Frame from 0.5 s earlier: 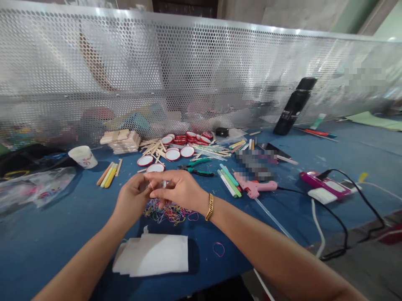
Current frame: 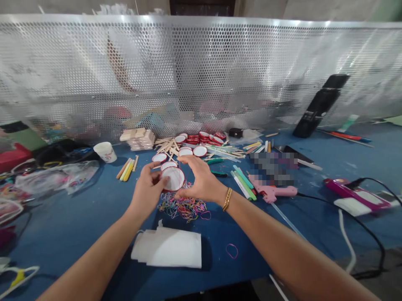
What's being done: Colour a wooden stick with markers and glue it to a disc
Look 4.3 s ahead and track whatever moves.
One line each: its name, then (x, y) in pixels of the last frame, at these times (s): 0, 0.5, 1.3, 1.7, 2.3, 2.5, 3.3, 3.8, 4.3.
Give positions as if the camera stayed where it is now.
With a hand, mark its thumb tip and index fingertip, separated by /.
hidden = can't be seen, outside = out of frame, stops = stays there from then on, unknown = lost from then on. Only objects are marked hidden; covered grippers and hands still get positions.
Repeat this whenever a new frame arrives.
white disc with red rim: (173, 179) (175, 184) (176, 184) (175, 184) (163, 174) (164, 174) (174, 184) (175, 185) (171, 178)
left hand: (172, 177)/(163, 164) (175, 179)/(172, 173) (177, 179)/(173, 174) (176, 179)/(173, 175) (163, 169)/(160, 166) (164, 169)/(160, 166) (173, 178)/(172, 174) (173, 180)/(171, 177) (167, 173)/(164, 170)
right hand: (173, 199)/(176, 160) (173, 207)/(172, 170) (172, 208)/(171, 171) (171, 208)/(171, 172) (169, 190)/(169, 192) (168, 192)/(168, 192) (167, 206)/(169, 171) (168, 210)/(167, 173) (167, 194)/(166, 181)

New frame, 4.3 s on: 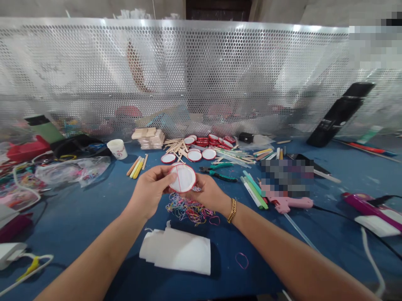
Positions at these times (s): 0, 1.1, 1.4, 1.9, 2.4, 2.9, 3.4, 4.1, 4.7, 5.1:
white disc with red rim: (183, 178) (176, 173) (184, 182) (186, 186) (185, 186) (187, 185) (186, 184) (179, 174) (182, 180) (189, 192)
left hand: (180, 173)/(177, 169) (174, 168)/(172, 165) (182, 176)/(182, 168) (181, 177)/(180, 173) (181, 177)/(178, 174) (182, 177)/(181, 173) (182, 175)/(178, 172) (176, 172)/(174, 174) (179, 175)/(177, 178) (188, 185)/(185, 188)
right hand: (179, 194)/(178, 181) (194, 168)/(189, 169) (192, 174)/(187, 170) (193, 175)/(186, 174) (193, 175)/(186, 175) (194, 174)/(187, 173) (194, 173)/(187, 173) (201, 180)/(199, 182) (194, 177)/(194, 178) (191, 179)/(191, 181)

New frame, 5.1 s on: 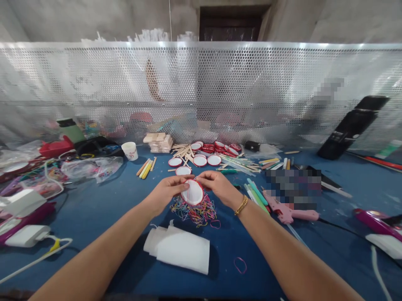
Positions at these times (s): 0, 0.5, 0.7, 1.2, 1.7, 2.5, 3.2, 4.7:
white disc with red rim: (192, 192) (187, 185) (182, 187) (189, 183) (194, 186) (192, 190) (189, 176) (190, 180)
left hand: (192, 185)/(189, 188) (188, 181)/(188, 181) (184, 181)/(183, 180) (188, 176)/(186, 177) (191, 181)/(191, 179) (188, 186)/(190, 187) (185, 174)/(184, 173) (186, 176)/(185, 172)
right hand: (195, 180)/(196, 182) (196, 183)/(199, 185) (212, 172)/(215, 177) (201, 174)/(200, 155) (185, 203)/(190, 170) (183, 208)/(185, 178) (183, 198)/(195, 167) (199, 172)/(192, 170)

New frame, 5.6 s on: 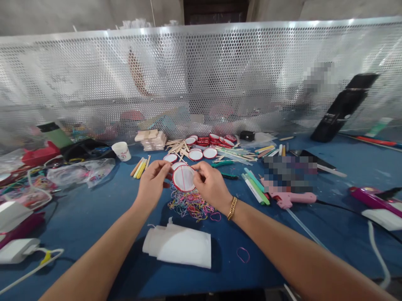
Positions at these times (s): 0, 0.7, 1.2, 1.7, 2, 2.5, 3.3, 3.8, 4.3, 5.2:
white disc with red rim: (185, 178) (179, 185) (178, 189) (179, 189) (178, 189) (178, 189) (182, 186) (196, 169) (202, 174) (206, 168)
folded white tissue: (178, 245) (178, 245) (178, 245) (178, 245) (178, 245) (178, 245) (178, 245) (178, 245) (188, 252) (162, 275)
left hand: (172, 165)/(172, 167) (172, 165)/(173, 173) (173, 167)/(174, 175) (173, 167)/(173, 176) (172, 167)/(173, 176) (174, 166)/(174, 175) (177, 167)/(182, 171) (189, 179)/(187, 170) (175, 260)/(193, 247) (233, 212)/(242, 207)
right hand: (195, 176)/(191, 173) (191, 181)/(183, 172) (191, 184)/(185, 179) (190, 184)/(185, 179) (190, 184)/(186, 179) (191, 184)/(181, 176) (194, 182)/(187, 172) (207, 168)/(203, 160) (212, 169)/(210, 164) (215, 165)/(213, 162)

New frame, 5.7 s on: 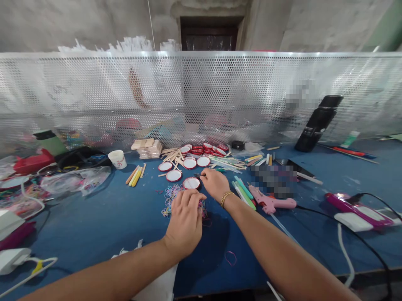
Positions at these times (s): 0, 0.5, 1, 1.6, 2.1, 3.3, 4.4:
left hand: (197, 207)/(207, 201) (206, 182)/(217, 176) (196, 191)/(205, 191) (157, 169)/(161, 167) (154, 169)/(158, 167) (181, 163)/(183, 176) (188, 164)/(186, 180)
right hand: (202, 177)/(203, 176) (209, 178)/(209, 181) (193, 165)/(192, 165) (191, 167)/(191, 168) (177, 164)/(180, 159) (223, 165)/(222, 168) (256, 155)/(255, 151)

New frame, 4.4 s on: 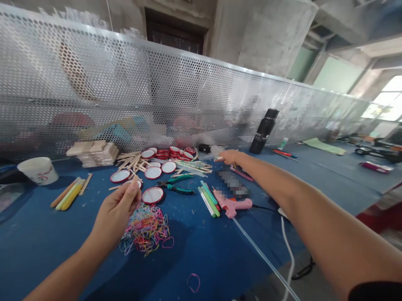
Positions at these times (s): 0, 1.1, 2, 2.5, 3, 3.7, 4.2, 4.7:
wooden craft stick: (134, 181) (131, 182) (137, 181) (111, 178) (147, 191) (145, 186) stops
bunch of coloured markers: (219, 158) (194, 215) (185, 203) (191, 217) (191, 217) (191, 217) (178, 207) (204, 159)
left hand: (141, 181)/(139, 201) (137, 182)/(139, 199) (144, 183)/(144, 197) (121, 179)/(126, 191) (151, 194)/(150, 209) (150, 188)/(150, 201) stops
right hand: (220, 160)/(220, 157) (202, 214)/(203, 213) (182, 226)/(187, 210) (195, 185)/(199, 177) (191, 170)/(185, 162) (203, 194)/(210, 194) (187, 221)/(186, 203) (214, 162)/(208, 160)

